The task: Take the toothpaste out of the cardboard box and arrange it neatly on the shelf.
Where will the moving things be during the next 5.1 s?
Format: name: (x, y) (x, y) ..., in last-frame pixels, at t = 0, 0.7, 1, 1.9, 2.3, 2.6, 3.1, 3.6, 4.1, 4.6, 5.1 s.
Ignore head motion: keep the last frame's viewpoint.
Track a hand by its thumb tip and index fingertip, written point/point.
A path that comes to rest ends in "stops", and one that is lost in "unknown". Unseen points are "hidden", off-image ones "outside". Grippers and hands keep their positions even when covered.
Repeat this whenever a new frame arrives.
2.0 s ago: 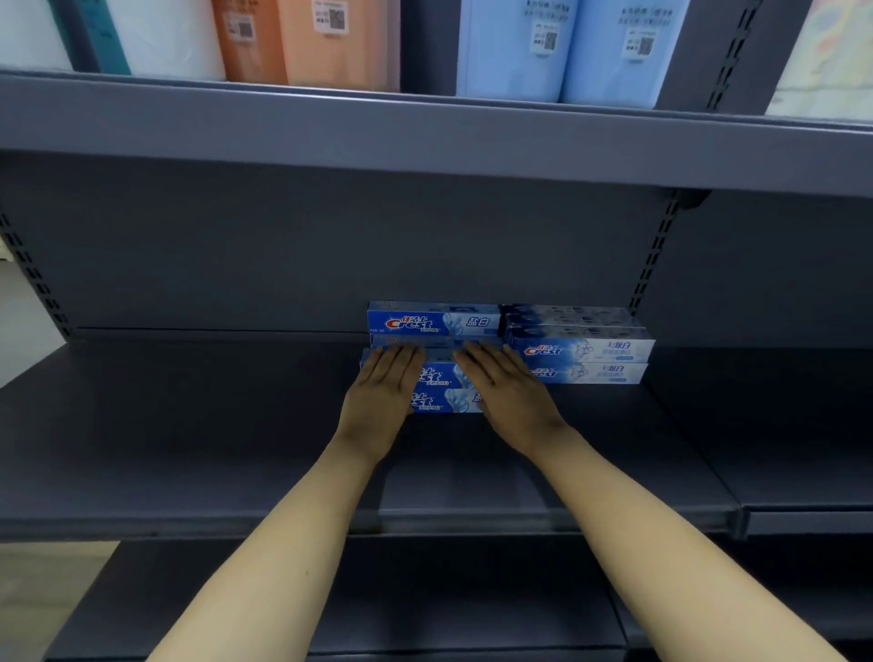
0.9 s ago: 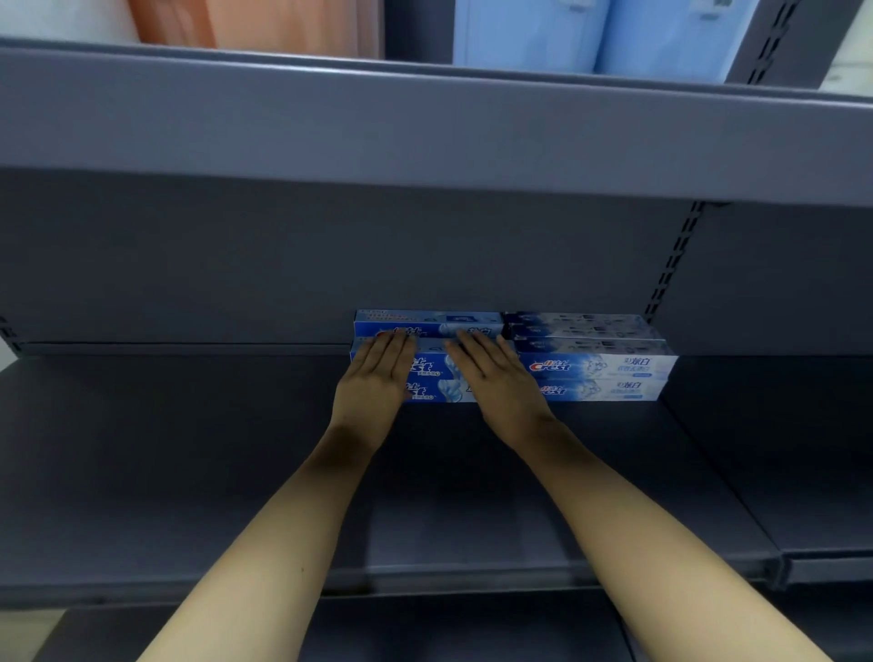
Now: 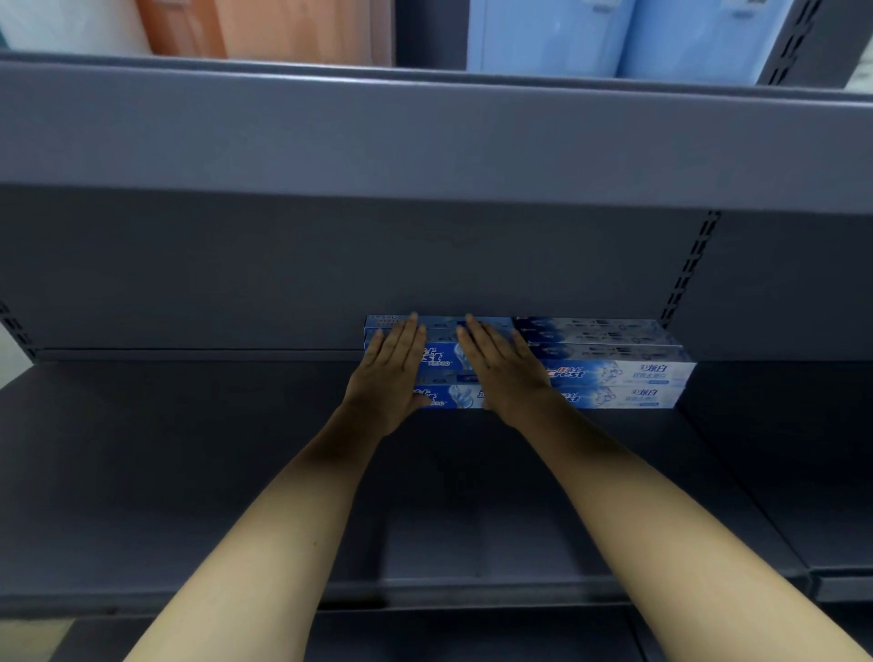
left hand: (433, 391)/(419, 316) (444, 406)/(424, 329) (446, 479)/(440, 405) outside outside outside outside outside outside outside outside
right hand: (483, 390)/(464, 316) (458, 436)/(468, 334) (433, 525)/(450, 400) outside outside outside outside outside outside outside outside

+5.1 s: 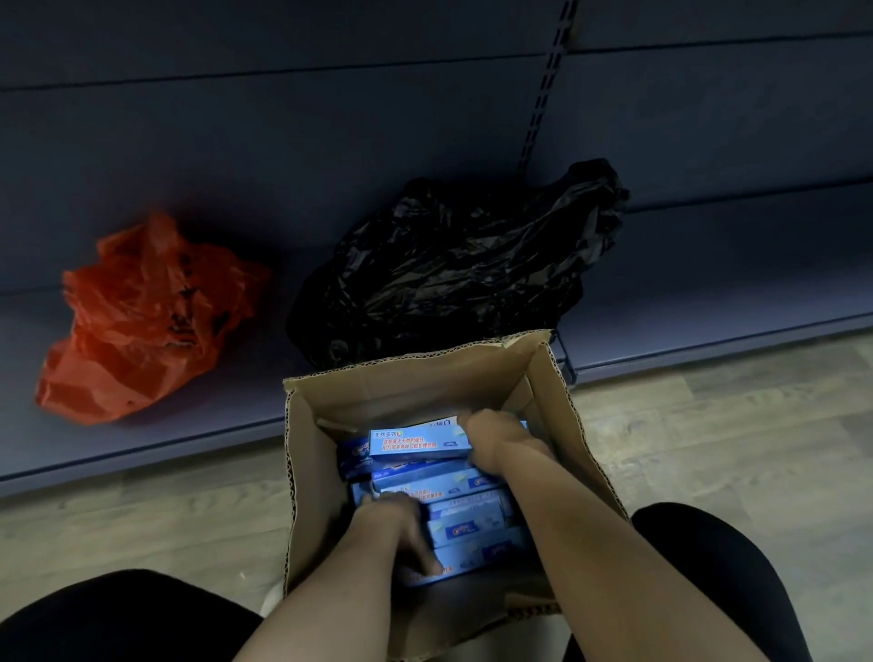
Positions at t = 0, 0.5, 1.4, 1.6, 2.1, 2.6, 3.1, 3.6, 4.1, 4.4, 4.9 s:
left hand: (438, 575)/(422, 512) (414, 506)/(411, 457) unknown

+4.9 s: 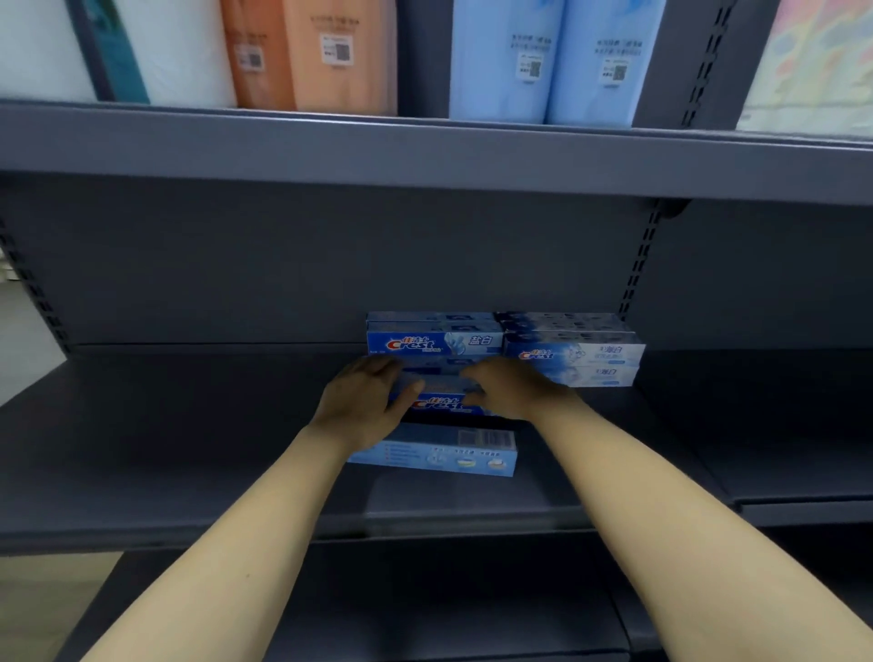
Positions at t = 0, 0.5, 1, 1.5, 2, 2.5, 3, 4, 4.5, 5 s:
blue Crest toothpaste box: (453, 396) (435, 390) stops
blue Crest toothpaste box: (431, 449) (431, 449) (431, 449) (431, 449) (430, 473) (424, 456) (431, 433) (437, 354) stops
left hand: (420, 380)/(407, 354) (436, 394)/(409, 397) (429, 378)/(389, 405) (414, 391)/(400, 367) (411, 435)/(397, 420) (408, 469)/(397, 435) (415, 427)/(411, 398) (418, 346)/(418, 317) (430, 360)/(405, 316) (511, 490)/(478, 444)
right hand: (462, 395)/(462, 381) (456, 383)/(447, 369) (452, 373)/(444, 371) (424, 380)/(432, 373) (453, 404)/(455, 411) (457, 467)/(464, 443) (468, 433)/(457, 400) (485, 392)/(477, 354) (469, 351)/(481, 304) (544, 468)/(565, 426)

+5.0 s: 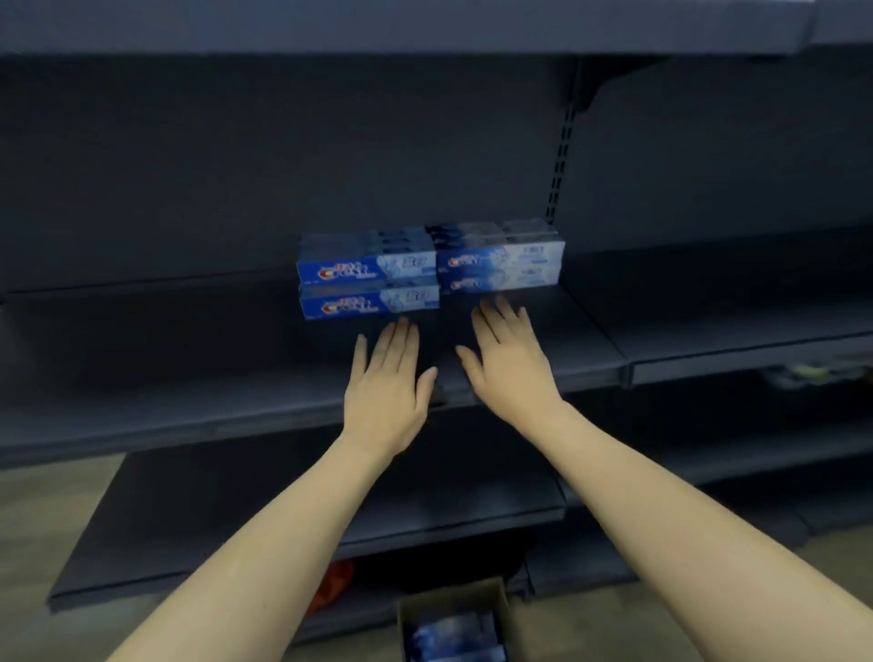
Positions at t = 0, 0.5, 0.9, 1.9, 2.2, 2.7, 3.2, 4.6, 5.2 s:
left hand: (430, 368)/(405, 338) (496, 548)/(477, 507) (464, 616)/(447, 591) outside outside outside outside/(441, 660) outside outside/(442, 654)
right hand: (462, 351)/(482, 314) (525, 545)/(530, 497) outside/(517, 619) (474, 648)/(469, 637) (479, 651)/(477, 643) (481, 650)/(479, 644) outside/(482, 654) outside/(465, 648) outside/(462, 646)

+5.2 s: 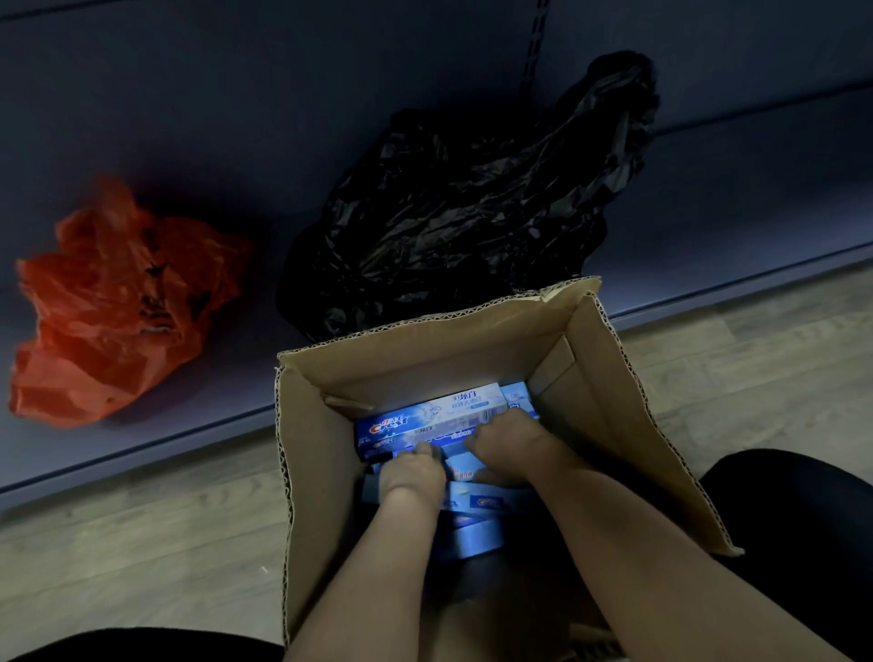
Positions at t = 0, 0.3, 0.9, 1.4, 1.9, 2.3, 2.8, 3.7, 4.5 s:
blue Crest toothpaste box: (471, 463) (478, 455) (502, 426) hidden hidden hidden hidden hidden hidden
blue Crest toothpaste box: (445, 497) (445, 496) (459, 517) hidden hidden hidden hidden hidden hidden
left hand: (420, 482)/(428, 447) (416, 484)/(421, 453) (375, 497)/(406, 425) unknown
right hand: (469, 465)/(466, 431) (474, 457)/(464, 439) (531, 435)/(475, 374) unknown

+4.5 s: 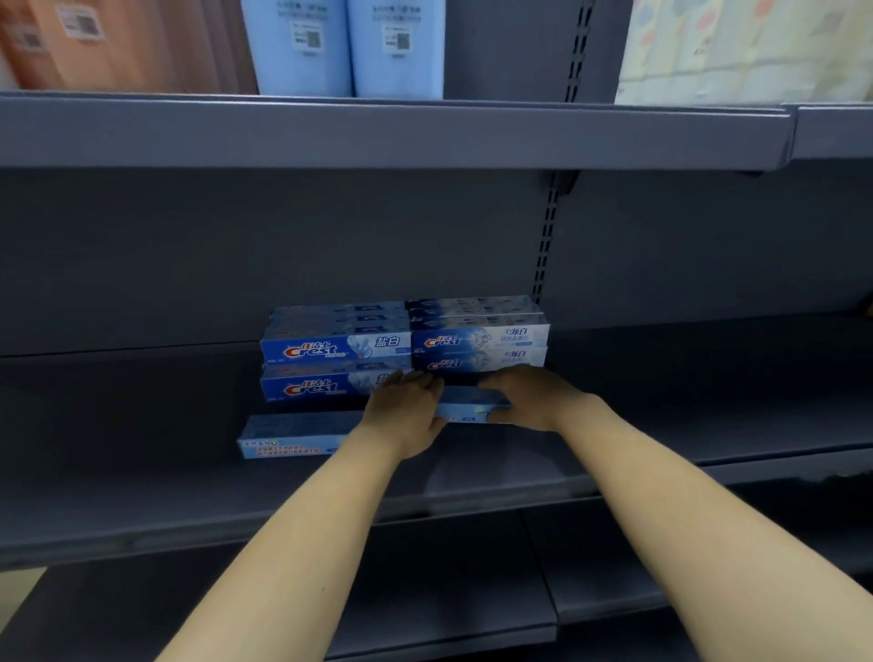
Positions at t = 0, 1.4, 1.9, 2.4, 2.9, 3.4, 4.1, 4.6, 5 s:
blue Crest toothpaste box: (477, 405) (475, 381) (358, 359) (343, 372) (343, 357) (334, 355) stops
left hand: (449, 407)/(441, 371) (436, 372)/(440, 356) (327, 354)/(340, 322) (312, 360)/(320, 327) (320, 355)/(326, 314) (315, 357)/(313, 314) (317, 431)/(323, 415) (335, 420)/(342, 383) (315, 449)/(313, 390)
right hand: (485, 414)/(477, 384) (495, 381)/(483, 356) (394, 350)/(390, 324) (371, 359)/(366, 326) (370, 351)/(366, 318) (383, 380)/(378, 358) (354, 425)/(356, 417) (365, 387)/(370, 390) (400, 441)/(382, 391)

